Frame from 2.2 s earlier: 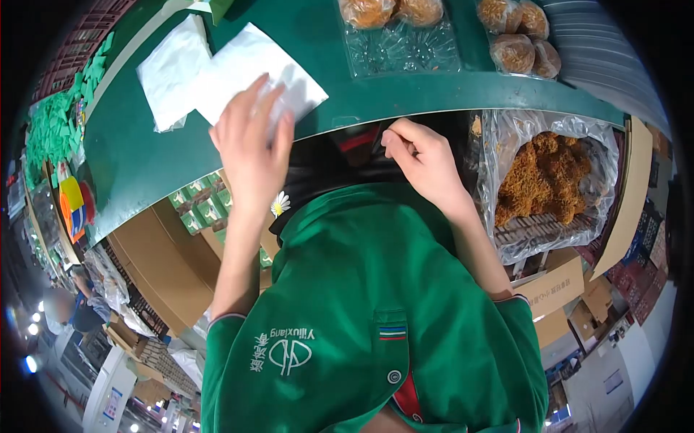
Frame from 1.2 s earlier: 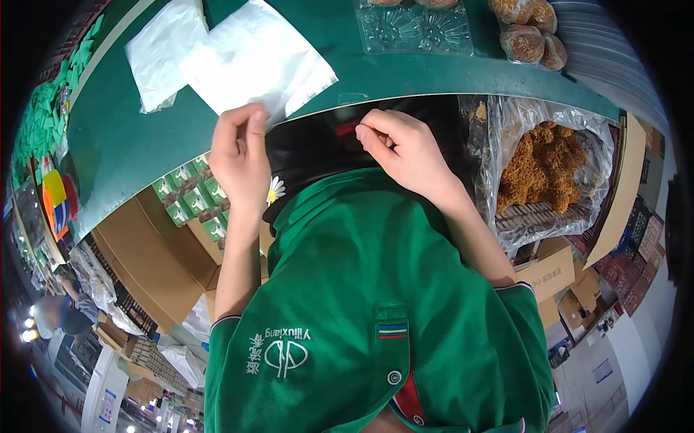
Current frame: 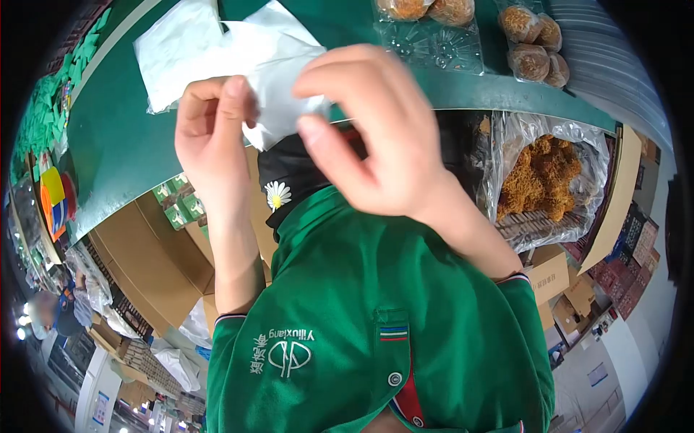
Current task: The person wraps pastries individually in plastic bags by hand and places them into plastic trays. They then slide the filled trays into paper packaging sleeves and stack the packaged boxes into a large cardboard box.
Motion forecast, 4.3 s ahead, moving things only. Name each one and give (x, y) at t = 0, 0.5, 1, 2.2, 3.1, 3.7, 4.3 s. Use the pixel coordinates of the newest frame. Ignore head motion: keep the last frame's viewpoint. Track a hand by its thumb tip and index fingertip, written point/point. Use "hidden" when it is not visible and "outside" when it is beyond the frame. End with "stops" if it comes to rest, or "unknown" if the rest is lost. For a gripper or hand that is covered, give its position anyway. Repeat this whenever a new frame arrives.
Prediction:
clear plastic bag: (276, 87) (433, 87) (566, 199) (536, 169) (568, 177) (434, 129) (427, 139)
golden floss pastry: hidden hidden hidden (523, 171) (570, 175) (413, 147) (426, 145)
left hand: (234, 86)/(239, 91) (437, 170)/(433, 168) (454, 168)/(455, 164) (454, 175)/(455, 171) (454, 169)/(452, 165) (424, 146)/(410, 107) (424, 184)/(457, 163)
right hand: (305, 119)/(311, 92) (441, 64)/(402, 57) (561, 183)/(570, 185) (525, 163)/(529, 152) (589, 179)/(571, 159) (579, 112)/(580, 119) (431, 108)/(410, 119)

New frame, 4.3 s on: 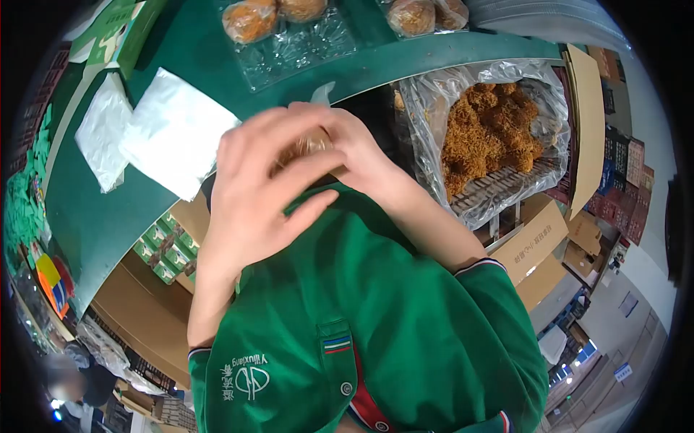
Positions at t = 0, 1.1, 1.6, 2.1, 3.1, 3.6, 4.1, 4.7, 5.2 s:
clear plastic bag: (304, 143) (323, 39) (302, 45) stops
golden floss pastry: (304, 149) (320, 38) (300, 45) stops
clear plastic bag: hidden hidden hidden (182, 130) (208, 134) (183, 134) (237, 125) (467, 93) (506, 161)
left hand: (311, 188)/(328, 157) (344, 41)/(334, 18) (174, 130)/(166, 106) (207, 155)/(204, 151) (142, 181)/(163, 152) (183, 155)/(185, 149) (208, 143)/(222, 167) (275, 96)/(276, 85) (271, 90)/(268, 72)
right hand: (295, 113)/(281, 131) (372, 103)/(378, 74) (375, 110)/(362, 94) (305, 141)/(296, 135) (209, 124)/(215, 124) (204, 189)/(207, 163) (239, 196)/(227, 173) (443, 73)/(423, 48) (497, 152)/(499, 158)

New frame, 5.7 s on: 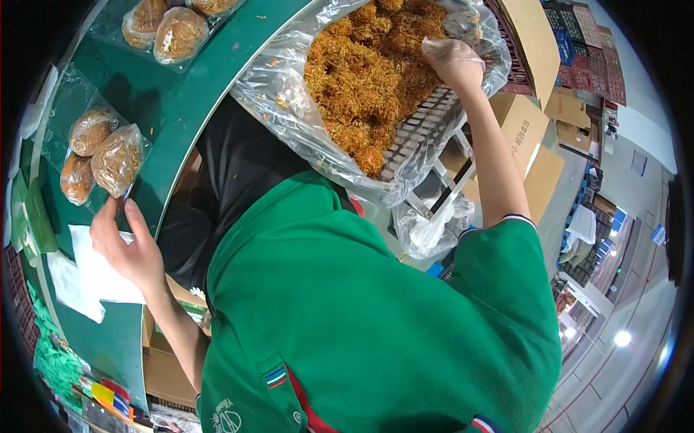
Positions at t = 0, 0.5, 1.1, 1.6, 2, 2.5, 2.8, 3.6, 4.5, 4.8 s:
clear plastic bag: (452, 58) (462, 63) (429, 92) (404, 63) (208, 135) (166, 210) (174, 242) (150, 239) (135, 271) (100, 267)
golden floss pastry: hidden hidden (410, 95) (400, 55) (212, 121) (169, 193) (185, 237) (167, 242) (144, 262) (106, 260)
left hand: (127, 202)/(115, 193) (128, 204)/(115, 195) (129, 205)/(114, 196) (129, 205)/(114, 194) (129, 246)/(95, 238) (195, 248)/(169, 225) (195, 264)/(164, 222) (139, 252)/(138, 246) (111, 282)/(127, 224) (80, 275)/(81, 248)
right hand: (429, 48)/(441, 45) (445, 58)/(453, 57) (418, 101)/(422, 96) (433, 53)/(396, 31) (252, 124)/(170, 110) (152, 180)/(134, 198) (156, 230)/(159, 216) (167, 278)/(146, 239) (106, 250)/(102, 244) (103, 247)/(75, 223)

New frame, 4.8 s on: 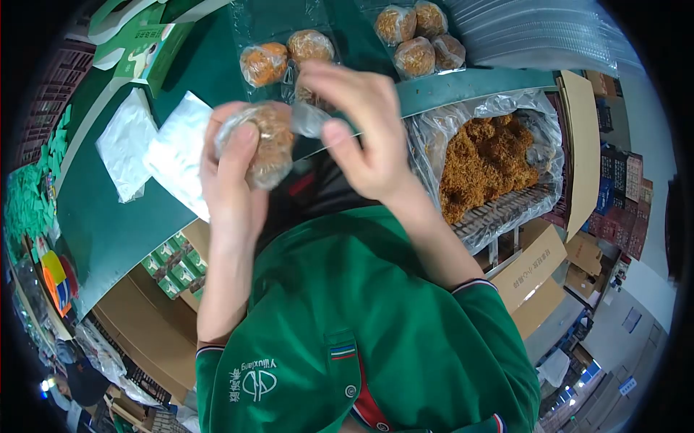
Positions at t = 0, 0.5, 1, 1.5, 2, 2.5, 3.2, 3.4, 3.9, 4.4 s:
clear plastic bag: (262, 141) (253, 109) (257, 104) hidden hidden hidden hidden hidden hidden hidden
golden floss pastry: (260, 143) (258, 111) (186, 81) stops
clear plastic clamshell tray: (287, 65) (287, 65) (284, 74) (294, 76) (287, 78) (270, 79) (213, 59) stops
clear plastic clamshell tray: (419, 38) (419, 38) (419, 38) (419, 38) (419, 38) (419, 38) (401, 34) (385, 37) (390, 29) (383, 40)
left hand: (239, 124)/(253, 110) (257, 124)/(241, 100) (263, 118)/(250, 87) (277, 114)/(248, 77) (247, 76)/(245, 60) (319, 81)/(326, 61) (366, 89)/(356, 47) (359, 76)/(343, 34) (363, 65)/(355, 36) (344, 57)/(336, 29)
right hand: (315, 129)/(313, 88) (324, 68)/(345, 54) outside/(280, 8) (263, 118)/(247, 66) (261, 80)/(270, 29) (316, 77)/(309, 81) (456, 56)/(446, 52) (440, 21)/(428, 22) outside (358, 83)/(344, 17)

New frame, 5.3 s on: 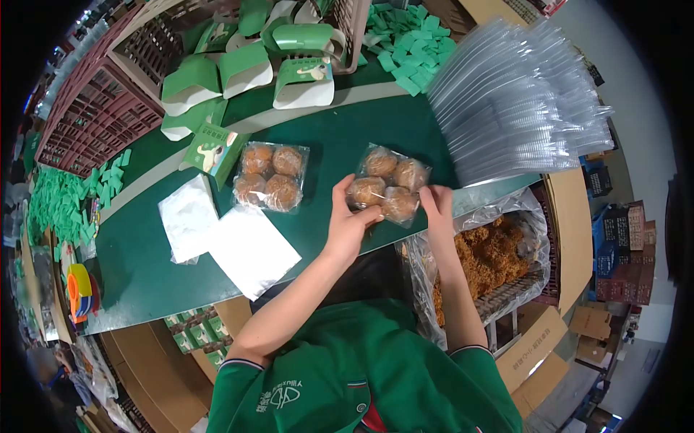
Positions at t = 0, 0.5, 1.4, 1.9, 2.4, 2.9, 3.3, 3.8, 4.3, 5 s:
stack of plastic bags: (254, 251) (254, 251) (241, 243) (243, 246) (251, 249) (200, 232) (198, 214) (188, 221) stops
golden floss pastry: (281, 192) (282, 192) (332, 171) stops
golden floss pastry: (249, 188) (253, 187) (302, 179) stops
clear plastic clamshell tray: (270, 175) (272, 176) (313, 160) (313, 160) (313, 160) (313, 160) (309, 164) (348, 141) (343, 152) (343, 152)
clear plastic clamshell tray: (388, 185) (409, 175) (422, 158) stops
green paper packaging sleeve: (214, 152) (214, 152) (214, 152) (214, 152) (214, 152) (214, 152) (214, 152) (218, 152) (260, 196) (308, 283)
left hand: (379, 209)/(356, 176) (261, 201)/(253, 174) (283, 285)/(276, 255) (270, 284)/(267, 264) (246, 281)/(221, 257) (174, 242)/(179, 235) (185, 208)/(173, 192) (229, 167)/(196, 146) (236, 199)/(229, 174) (278, 290)/(276, 259)
right hand: (423, 190)/(425, 185) (435, 168)/(439, 158) (272, 241)/(266, 217) (252, 228)/(247, 209) (254, 233)/(253, 227) (258, 229)/(256, 209) (280, 179)/(272, 154) (323, 147)/(327, 139) (288, 211)/(292, 170) (293, 248)/(283, 242)

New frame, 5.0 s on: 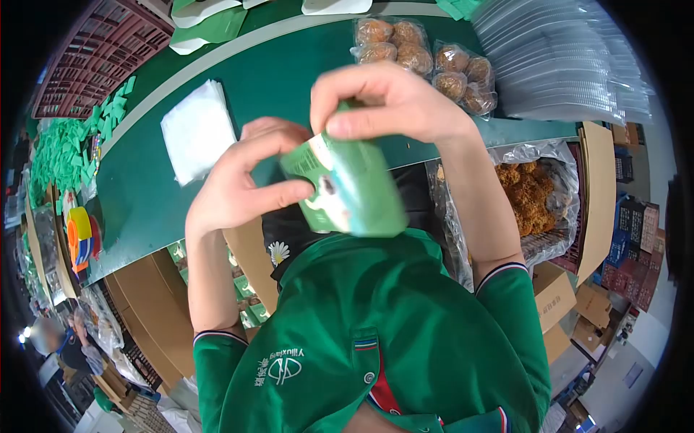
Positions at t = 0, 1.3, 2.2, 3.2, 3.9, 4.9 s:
clear plastic clamshell tray: (391, 45) (380, 58) (378, 77) (327, 104) (331, 101) (212, 327)
green paper packaging sleeve: (345, 182) (319, 77) (331, 92) (301, 81) (333, 107) (206, 329)
left hand: (305, 192)/(305, 152) (289, 46)/(298, 49) (306, 52)/(323, 61) (310, 103)/(273, 79) (344, 139)/(297, 91) (207, 328)/(205, 340)
right hand: (335, 127)/(319, 123) (362, 53)/(368, 31) (365, 60)/(386, 40) (363, 85)/(377, 72) (364, 71)/(351, 68) (210, 243)/(201, 247)

